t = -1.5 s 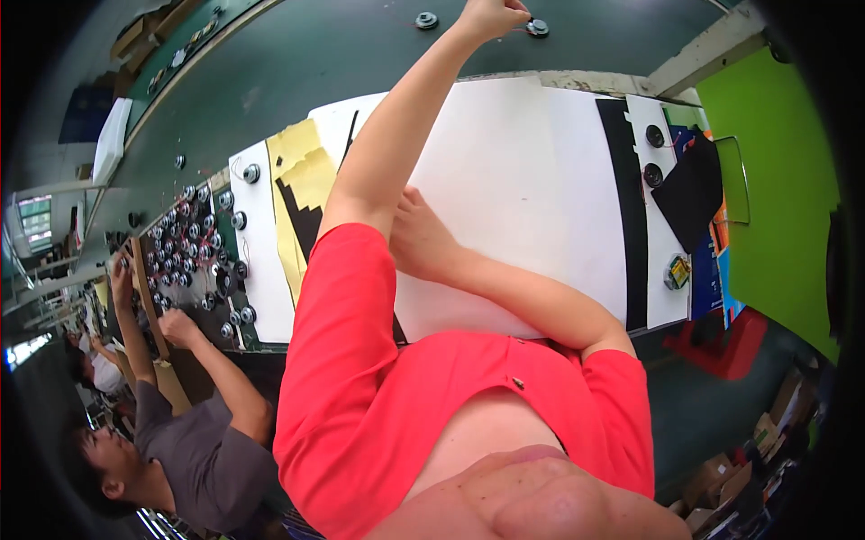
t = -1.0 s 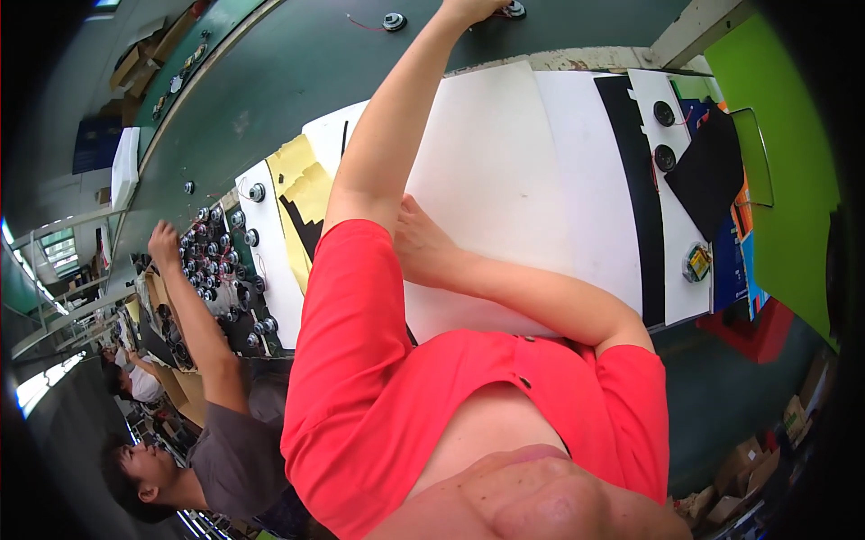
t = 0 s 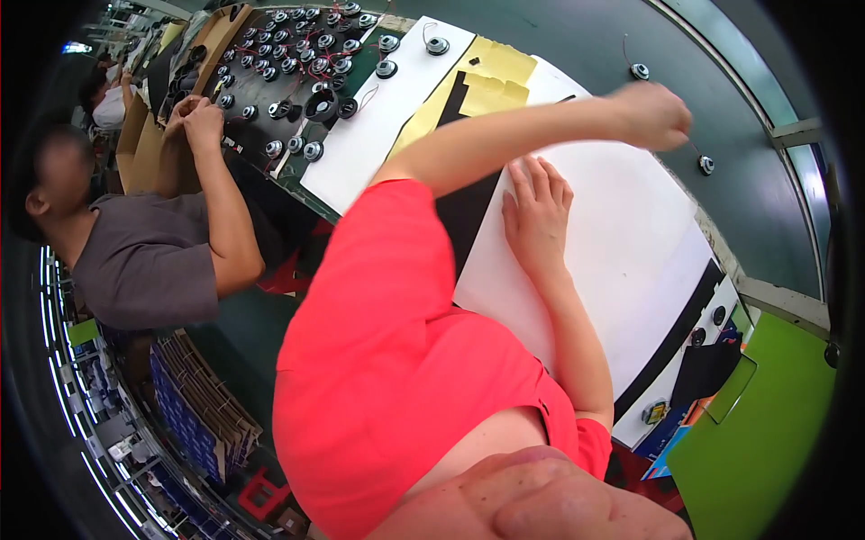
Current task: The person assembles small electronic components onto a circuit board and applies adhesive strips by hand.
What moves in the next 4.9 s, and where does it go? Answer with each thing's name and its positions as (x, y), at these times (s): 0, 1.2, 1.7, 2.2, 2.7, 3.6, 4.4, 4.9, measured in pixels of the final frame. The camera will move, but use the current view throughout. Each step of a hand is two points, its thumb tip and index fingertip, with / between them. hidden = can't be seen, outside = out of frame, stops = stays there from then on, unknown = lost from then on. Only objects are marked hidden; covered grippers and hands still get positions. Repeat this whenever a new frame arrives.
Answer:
small black adhesive square: hidden hidden hidden (482, 64) (553, 141) (594, 203) (586, 199) (573, 184)
left hand: (678, 141)/(674, 136) (460, 76)/(465, 72) (460, 76)/(458, 70) (478, 66)/(475, 59) (544, 140)/(548, 144) (589, 200)/(587, 202) (579, 197)/(581, 196) (569, 182)/(568, 182)
right hand: (514, 198)/(516, 166) (444, 152)/(451, 118) (443, 153)/(450, 118) (454, 148)/(457, 117) (576, 158)/(571, 143) (599, 213)/(593, 210) (589, 213)/(586, 208) (599, 213)/(595, 202)

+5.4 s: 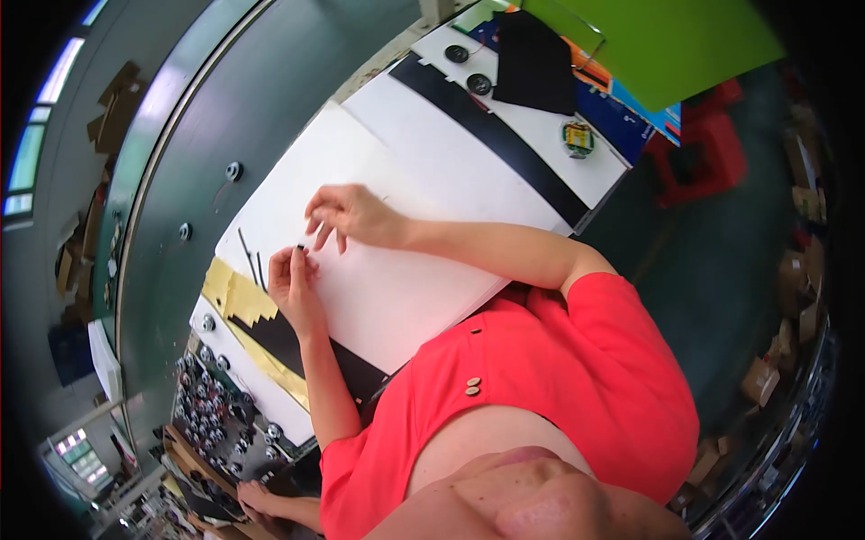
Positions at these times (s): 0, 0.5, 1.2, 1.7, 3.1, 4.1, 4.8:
small black adhesive square: (300, 248) (309, 238) (310, 238) (303, 238) (302, 238) (319, 233) (318, 234)
left hand: (299, 251)/(302, 252) (305, 245)/(309, 242) (306, 243)/(311, 242) (299, 244)/(302, 242) (296, 243)/(300, 243) (316, 238)/(319, 238) (316, 238)/(321, 239)
right hand: (319, 214)/(313, 221) (317, 206)/(310, 211) (324, 194)/(317, 204) (325, 193)/(322, 196) (329, 197)/(325, 199) (353, 173)/(346, 170) (366, 179)/(359, 181)

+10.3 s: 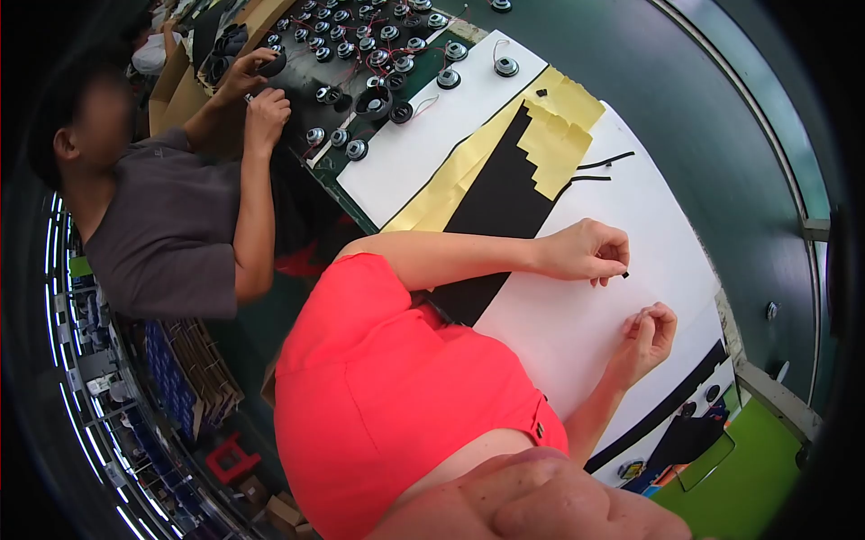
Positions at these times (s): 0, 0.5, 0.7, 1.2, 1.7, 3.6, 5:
small black adhesive square: (626, 274) (625, 272) (626, 271) (635, 271) (702, 250) hidden hidden
left hand: (622, 273)/(617, 272) (621, 271)/(617, 271) (623, 271)/(618, 271) (631, 267)/(627, 268) (701, 248)/(694, 245) (752, 226)/(751, 211) (427, 124)/(431, 112)
right hand: (647, 316)/(653, 312) (651, 315)/(650, 311) (656, 318)/(653, 315) (651, 324)/(650, 321) (638, 314)/(640, 311) (618, 299)/(620, 291) (630, 296)/(625, 289)

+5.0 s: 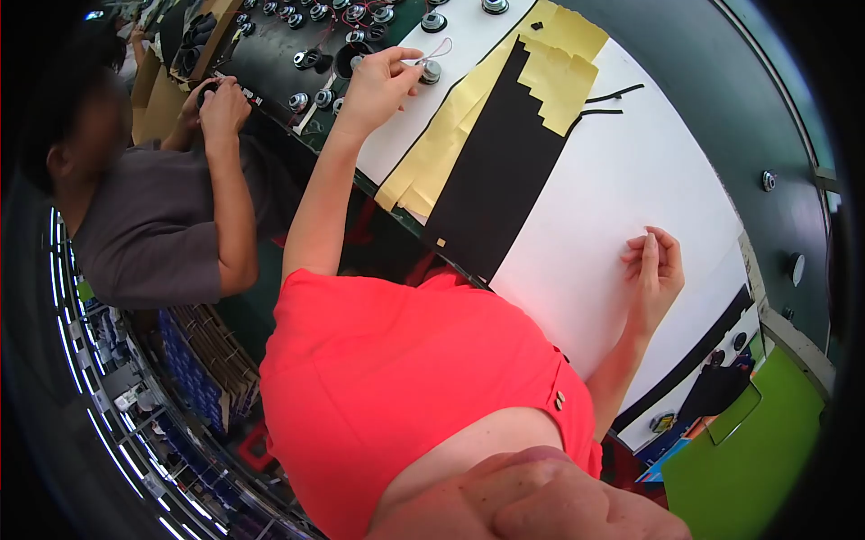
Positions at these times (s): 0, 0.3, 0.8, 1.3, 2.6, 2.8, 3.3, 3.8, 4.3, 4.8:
small black adhesive square: hidden hidden hidden hidden (542, 123) (546, 127) (425, 36) hidden hidden hidden
small round wired speaker: hidden hidden (384, 18) (409, 44) stops
left hand: (418, 71)/(421, 59) (401, 62)/(395, 52) (377, 29)/(374, 23) (394, 38)/(396, 31) (540, 117)/(542, 112) (542, 118)/(541, 114) (425, 34)/(421, 30) (405, 33)/(399, 31) (498, 65)/(500, 57) (536, 99)/(537, 93)
right hand: (654, 239)/(648, 231) (653, 239)/(647, 232) (652, 238)/(646, 231) (651, 240)/(646, 231) (513, 212)/(520, 169) (514, 212)/(521, 169) unknown

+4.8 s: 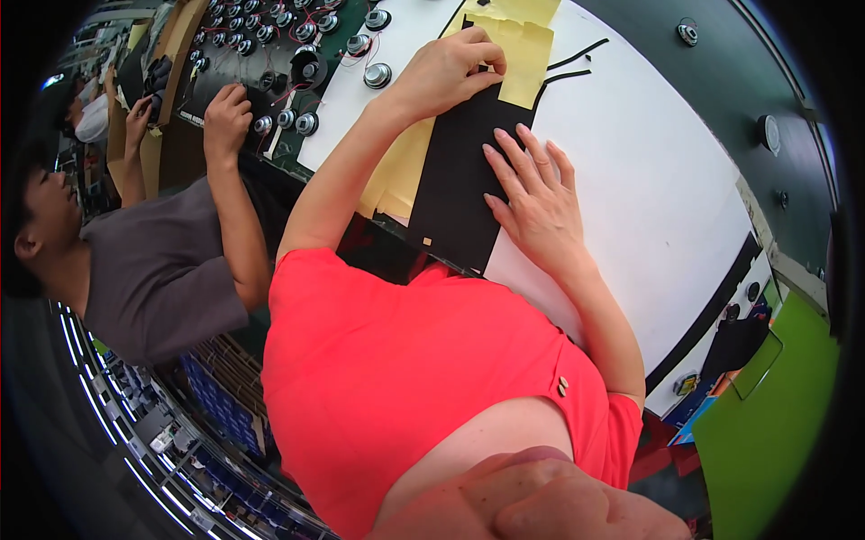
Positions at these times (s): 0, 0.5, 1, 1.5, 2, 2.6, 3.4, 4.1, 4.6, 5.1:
small black adhesive square: (496, 84) (494, 81) (374, 68) hidden hidden hidden hidden hidden hidden hidden
small black adhesive square: hidden hidden hidden hidden (487, 91) (499, 68) (629, 105) hidden hidden hidden
small round wired speaker: (783, 198) (783, 198) (783, 198) (783, 198) (783, 198) (783, 198) (747, 134) (769, 150) stops
left hand: (495, 75)/(495, 68) (491, 71)/(487, 65) (369, 67)/(366, 65) (418, 63)/(416, 49) (489, 84)/(487, 80) (492, 66)/(489, 62) (635, 99)/(625, 99) (735, 106)/(731, 109) (725, 93)/(721, 92) (715, 155)/(713, 156)

